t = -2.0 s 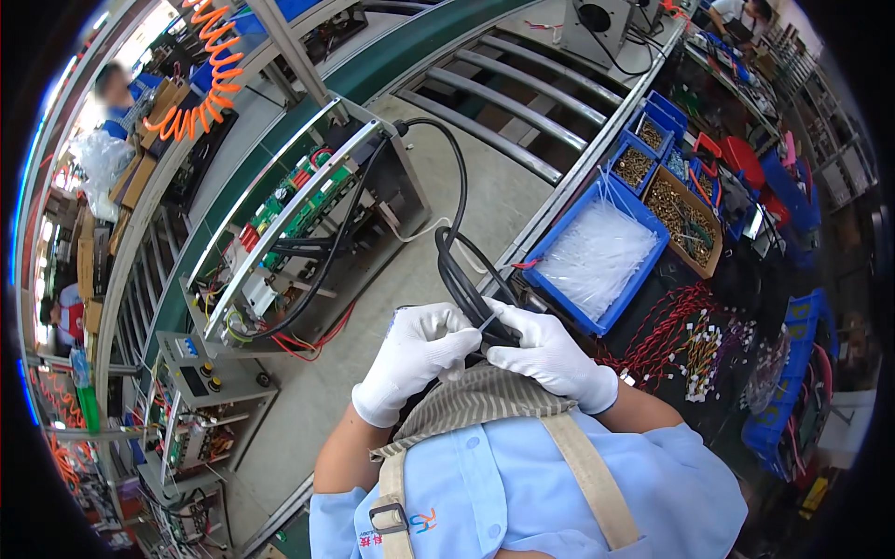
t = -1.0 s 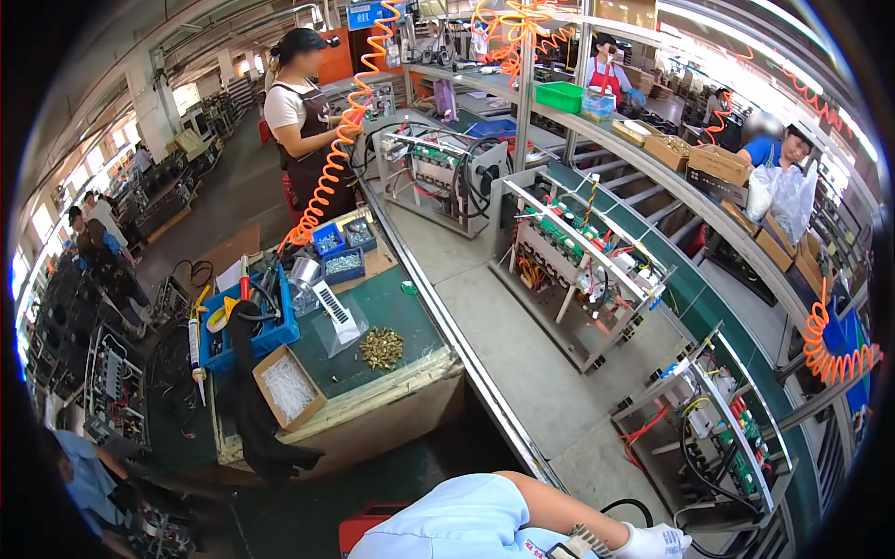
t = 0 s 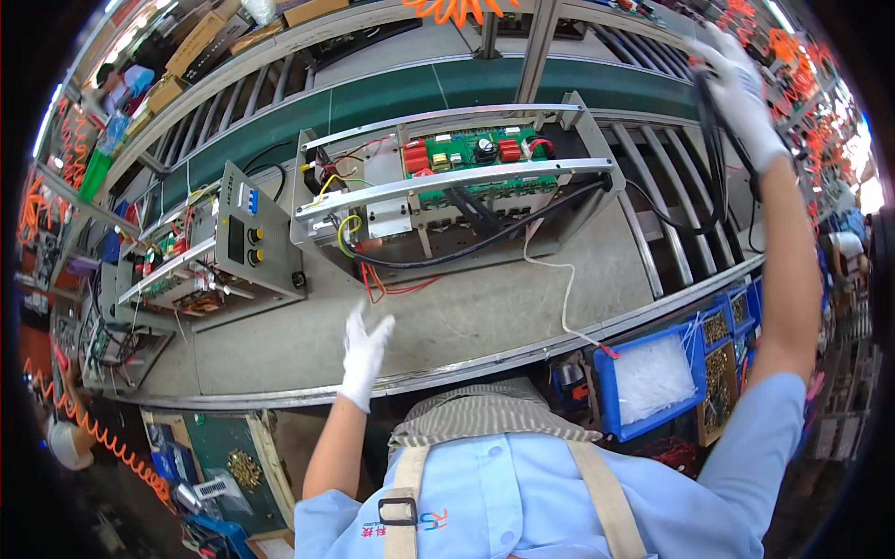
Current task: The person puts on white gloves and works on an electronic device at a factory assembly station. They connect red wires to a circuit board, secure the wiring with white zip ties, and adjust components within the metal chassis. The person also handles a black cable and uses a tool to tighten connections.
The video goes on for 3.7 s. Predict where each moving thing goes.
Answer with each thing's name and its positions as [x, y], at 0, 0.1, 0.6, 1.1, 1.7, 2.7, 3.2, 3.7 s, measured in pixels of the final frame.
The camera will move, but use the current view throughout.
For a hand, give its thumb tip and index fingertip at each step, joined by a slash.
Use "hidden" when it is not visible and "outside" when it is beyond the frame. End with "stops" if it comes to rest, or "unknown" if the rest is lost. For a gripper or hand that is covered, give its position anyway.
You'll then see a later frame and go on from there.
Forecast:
coiled black power cable: [710, 154] [660, 114] hidden hidden [622, 212] stops
bunch of red wires: [387, 286] [387, 286] [324, 345] [356, 329] stops
left hand: [390, 317]/[366, 301] [395, 288]/[368, 271] [323, 421]/[333, 428] [302, 383]/[277, 358] [479, 366]/[472, 345] [511, 379]/[480, 343] [569, 348]/[557, 336] [534, 388]/[538, 364]
right hand: [711, 67]/[695, 38] [646, 50]/[643, 18] [597, 166]/[603, 135] [593, 194]/[605, 167] [713, 446]/[721, 441] [746, 320]/[747, 324] [743, 273]/[742, 259] [547, 373]/[530, 334]

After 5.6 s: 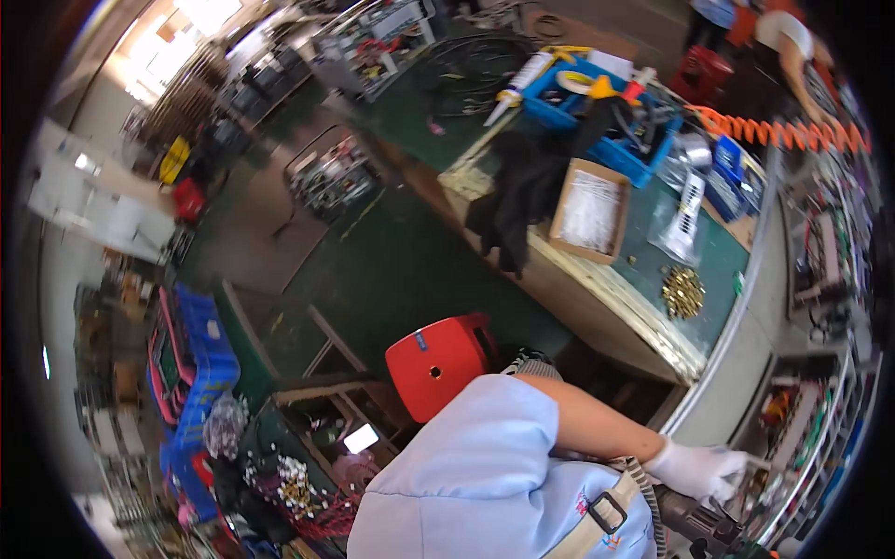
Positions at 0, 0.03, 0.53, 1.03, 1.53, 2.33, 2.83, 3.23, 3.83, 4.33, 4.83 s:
pneumatic screwdriver: [699, 521] [705, 516] [742, 451] [663, 507] outside outside [544, 545] [542, 536] [578, 526] [594, 519] [598, 524]
left hand: [724, 494]/[725, 488] [715, 484]/[717, 479] [728, 385]/[724, 378] [725, 436]/[730, 430] [678, 542]/[666, 547] outside [633, 516]/[638, 510] [653, 541]/[645, 540] [641, 545]/[645, 542] stops

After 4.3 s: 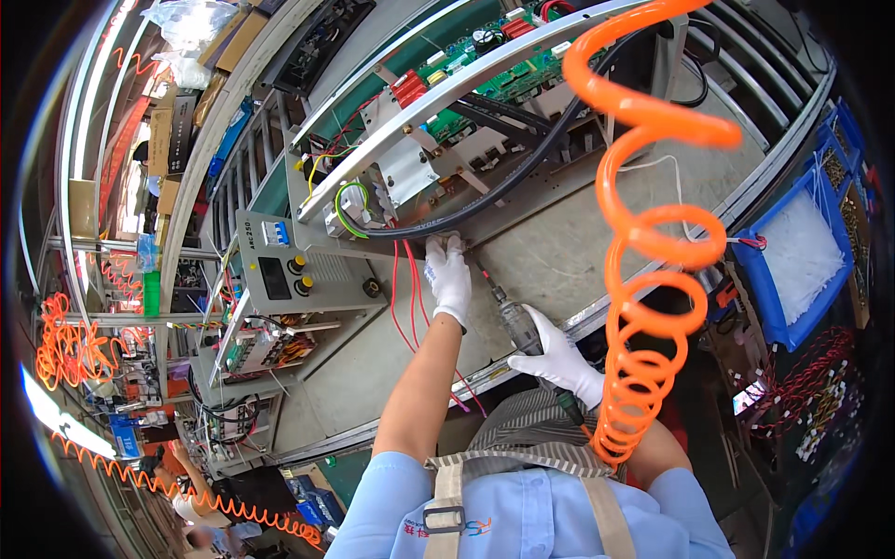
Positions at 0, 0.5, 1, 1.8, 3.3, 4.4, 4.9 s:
metal chassis with green circuit board: [468, 140] [468, 140] [468, 140] [468, 140] [468, 140] [488, 125] [495, 136]
bunch of red wires: [408, 300] [408, 300] [408, 300] [408, 300] [408, 300] [431, 324] [436, 328]
pneumatic screwdriver: [520, 328] [515, 325] [508, 330] [514, 331] outside hidden hidden
orange coiled air hose: [654, 259] [621, 253] [564, 247] [614, 245] outside hidden hidden
left hand: [454, 238]/[448, 235] [454, 239]/[450, 236] [457, 243]/[453, 241] [456, 258]/[451, 244] [491, 271]/[474, 270] [488, 409]/[499, 410] [566, 459]/[565, 459]
right hand: [514, 360]/[521, 310] [503, 357]/[513, 307] [496, 362]/[514, 310] [506, 363]/[523, 311] outside [655, 4]/outside [699, 21]/[692, 18]

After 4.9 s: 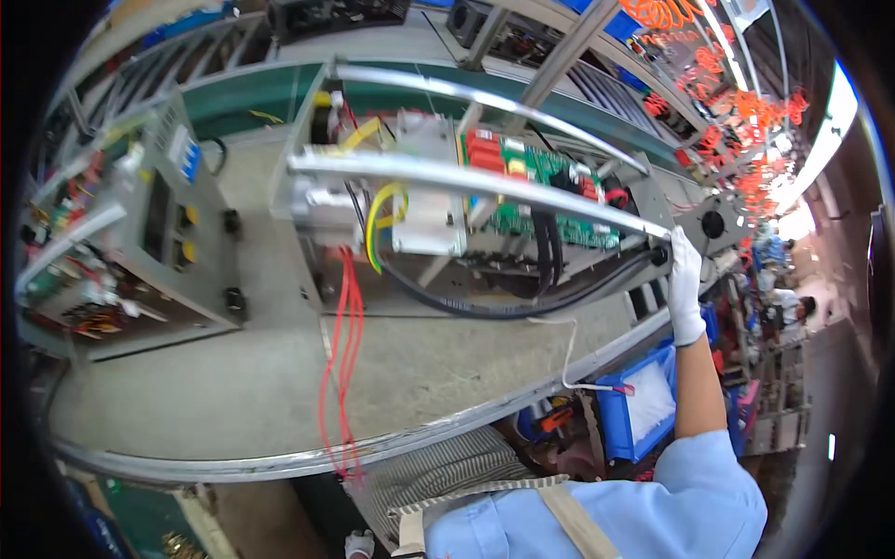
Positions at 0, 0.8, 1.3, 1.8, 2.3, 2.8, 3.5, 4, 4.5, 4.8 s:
metal chassis with green circuit board: [468, 217] [462, 211] [465, 221] [456, 215] [430, 255] stops
white sleeved wire with red end: [572, 340] [572, 340] [572, 340] [572, 340] [554, 350] [554, 337] [494, 196] [546, 144] [562, 90] [443, 117]
left hand: [366, 540]/[363, 539] [336, 483]/[334, 481] [251, 336]/[217, 286] [255, 257]/[215, 196] [253, 386]/[191, 352] [525, 456]/[558, 446] [582, 223]/[572, 206] [830, 94]/[806, 56] [665, 72]/[639, 19] [329, 81]/[339, 73]
right hand: [674, 235]/[666, 229] [668, 231]/[660, 222] [646, 227]/[644, 208] [645, 239]/[644, 220] [623, 385]/[625, 376] [619, 366]/[613, 357] [550, 289]/[535, 293] [626, 350]/[644, 327] [641, 196]/[625, 208] [592, 210]/[582, 213]

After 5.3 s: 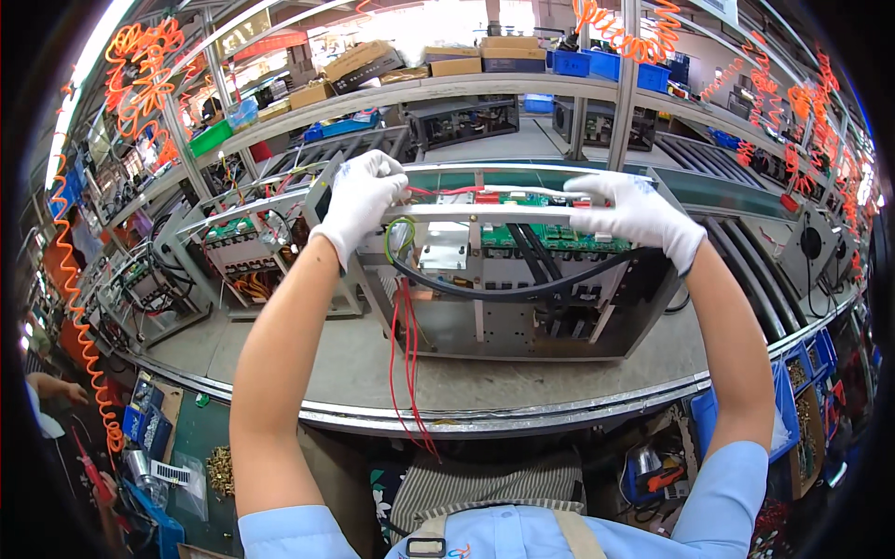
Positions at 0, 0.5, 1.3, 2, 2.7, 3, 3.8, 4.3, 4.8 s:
white sleeved wire with red end: [496, 189] [435, 196] [520, 115] [452, 196] [515, 199] hidden hidden [528, 197] [528, 197]
left hand: [400, 175]/[399, 173] [323, 192]/[321, 188] outside [368, 197]/[372, 189] [512, 223]/[498, 206] [499, 284]/[501, 195] [520, 254]/[542, 189] [602, 273]/[620, 224] [568, 217]/[580, 224]
right hand: [574, 220]/[573, 195] [582, 238]/[586, 226] [559, 189]/[550, 198] [579, 236]/[586, 228] [604, 260]/[579, 207] [603, 245]/[580, 218] [589, 240]/[588, 231] [606, 249]/[596, 228] [605, 245]/[602, 196]

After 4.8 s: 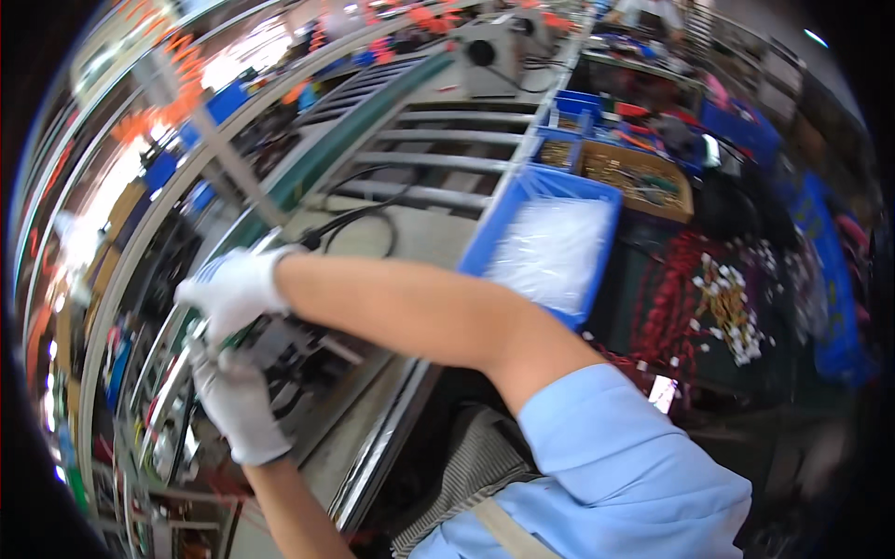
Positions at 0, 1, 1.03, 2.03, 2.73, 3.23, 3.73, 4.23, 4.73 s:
bunch of white zip ties: hidden [561, 173] [564, 168] [215, 353] [218, 352] [213, 343] [233, 336] [198, 322] [200, 310]
left hand: [191, 350]/[202, 342] [195, 343]/[203, 338] [197, 345]/[204, 339] [224, 344]/[242, 334] [230, 344]/[240, 330] [237, 334]/[248, 326] [234, 342]/[233, 344] [220, 319]/[230, 316] [224, 313]/[236, 314]
right hand: [214, 346]/[190, 307] [540, 154]/[542, 153] [550, 142]/[552, 144] [209, 313]/[213, 316] [221, 304]/[218, 309] [216, 302]/[217, 308] [218, 302]/[218, 309] [220, 296]/[218, 298] [211, 301]/[217, 306]

